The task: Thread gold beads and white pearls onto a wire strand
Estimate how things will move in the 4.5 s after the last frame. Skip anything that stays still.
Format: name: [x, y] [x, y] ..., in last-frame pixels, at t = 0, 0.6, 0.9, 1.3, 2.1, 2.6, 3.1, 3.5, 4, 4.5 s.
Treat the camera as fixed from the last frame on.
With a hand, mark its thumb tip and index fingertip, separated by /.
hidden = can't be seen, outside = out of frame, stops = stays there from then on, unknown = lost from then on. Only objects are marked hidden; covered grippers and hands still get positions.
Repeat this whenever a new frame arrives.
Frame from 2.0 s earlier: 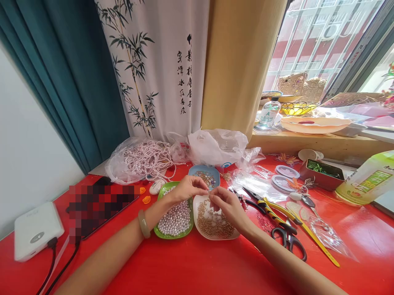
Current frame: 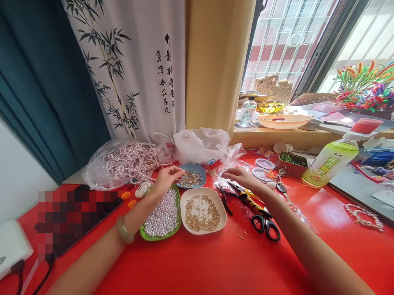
wire strand of pearls and gold beads: [219, 180] [202, 183] [204, 188] [209, 174] [210, 173] [208, 174] [198, 190] stops
left hand: [185, 172]/[184, 172] [199, 182]/[199, 182] [200, 185]/[199, 188] [194, 181]/[194, 184] unknown

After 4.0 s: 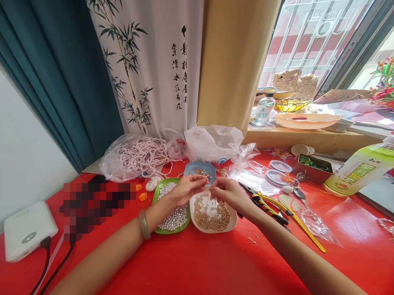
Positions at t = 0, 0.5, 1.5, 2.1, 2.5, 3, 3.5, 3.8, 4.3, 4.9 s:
wire strand of pearls and gold beads: [209, 189] [208, 188] [208, 199] [206, 194] [207, 194] [207, 194] [206, 194] [207, 194] [207, 194] [209, 192]
left hand: [206, 181]/[206, 179] [208, 183]/[206, 179] [181, 184]/[182, 184] [201, 183]/[202, 180] [202, 183]/[204, 181] [203, 185]/[204, 183] [204, 186]/[204, 184] [205, 186]/[205, 184] [204, 186]/[205, 183] [205, 182]/[205, 179]
right hand: [214, 190]/[214, 193] [211, 188]/[211, 192] [206, 189]/[208, 193] [208, 190]/[209, 194] [209, 192]/[209, 195] [210, 192]/[210, 194] [208, 192]/[209, 195] [209, 192]/[210, 195] [210, 192]/[211, 195] [211, 190]/[212, 194]

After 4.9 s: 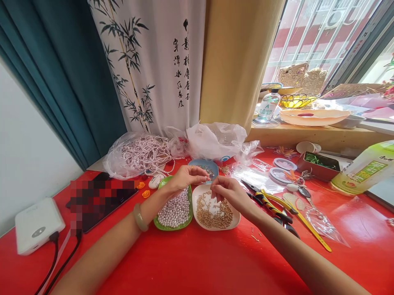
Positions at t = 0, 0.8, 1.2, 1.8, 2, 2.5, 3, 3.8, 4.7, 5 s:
wire strand of pearls and gold beads: [211, 190] [213, 191] [212, 191] [209, 188] [210, 186] [233, 187] [230, 190] [258, 207] [264, 220] [266, 221]
left hand: [207, 181]/[207, 178] [210, 185]/[208, 181] [209, 185]/[209, 181] [209, 187]/[209, 184] [209, 184]/[209, 185] [186, 159]/[183, 161] [185, 159]/[184, 160] [203, 175]/[204, 175] [216, 225]/[221, 226] [217, 223]/[219, 226]
right hand: [214, 189]/[215, 192] [218, 190]/[218, 194] [217, 191]/[217, 195] [209, 187]/[210, 192] [210, 186]/[209, 191] [230, 183]/[228, 189] [227, 183]/[226, 189] [255, 188]/[257, 194] [267, 212]/[267, 218] [236, 235]/[237, 241]

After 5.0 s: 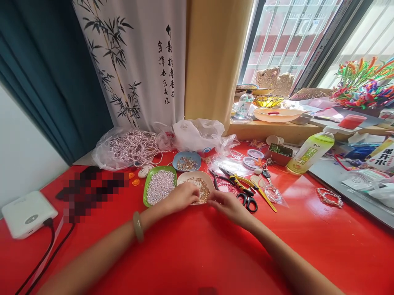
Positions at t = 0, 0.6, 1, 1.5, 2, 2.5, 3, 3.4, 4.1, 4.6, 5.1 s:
wire strand of pearls and gold beads: [231, 190] [225, 197] [224, 197] [222, 199] [221, 199] [220, 198] [221, 198] [221, 199] [221, 197] [226, 199] [228, 194]
left hand: [197, 197]/[199, 200] [193, 200]/[196, 199] [193, 205]/[191, 202] [192, 204]/[192, 201] [193, 204]/[193, 202] [193, 204]/[193, 202] [193, 204]/[193, 202] [193, 205]/[194, 203] [196, 208]/[198, 208] [206, 193]/[205, 197] [214, 186]/[210, 190]
right hand: [210, 202]/[211, 206] [197, 203]/[196, 207] [200, 207]/[200, 213] [200, 216]/[202, 223] [201, 219]/[202, 222] [202, 219]/[202, 223] [202, 219]/[203, 222] [203, 220]/[203, 222] [197, 213]/[198, 221] [264, 168]/[264, 170] [264, 189]/[264, 175]

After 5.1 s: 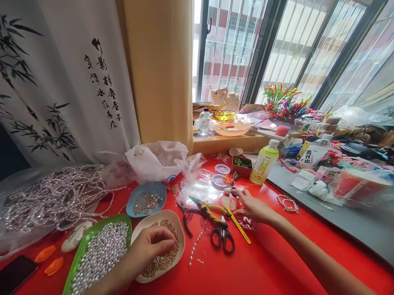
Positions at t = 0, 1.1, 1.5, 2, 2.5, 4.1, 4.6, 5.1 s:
wire strand of pearls and gold beads: [195, 245] [193, 240] [194, 239] [194, 242] [193, 243] [197, 249] [196, 246] [193, 256]
round beige discs: [228, 202] [228, 202] [228, 202] [232, 201] [256, 154] hidden hidden hidden
left hand: [176, 241]/[174, 244] [171, 240]/[169, 244] [171, 242]/[170, 245] [168, 246]/[168, 249] [169, 244]/[169, 247] [166, 247]/[165, 251] [155, 234]/[157, 237] [155, 233]/[157, 235]

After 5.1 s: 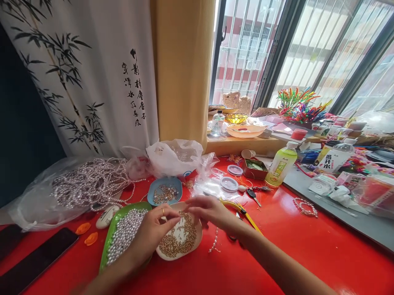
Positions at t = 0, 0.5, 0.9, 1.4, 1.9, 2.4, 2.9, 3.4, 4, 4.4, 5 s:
wire strand of pearls and gold beads: [215, 242] [195, 214] [192, 209] [214, 196] [165, 207] [162, 222] [168, 222] [168, 226] [167, 228] [145, 212] [191, 205]
left hand: [180, 217]/[181, 221] [146, 187]/[145, 189] [141, 187]/[140, 188] [152, 192]/[151, 192] [161, 201]/[163, 202] [172, 207]/[175, 209] [171, 208]/[178, 204] [176, 214]/[182, 207] [176, 216]/[177, 214] [153, 202]/[155, 199] [148, 214]/[149, 211]
right hand: [191, 206]/[186, 204] [184, 211]/[184, 218] [199, 211]/[194, 214] [211, 191]/[209, 193] [167, 208]/[166, 210] [196, 177]/[195, 182] [205, 167]/[204, 169] [206, 167]/[204, 169] [217, 161]/[215, 162] [224, 157]/[223, 158] [206, 169]/[204, 170]

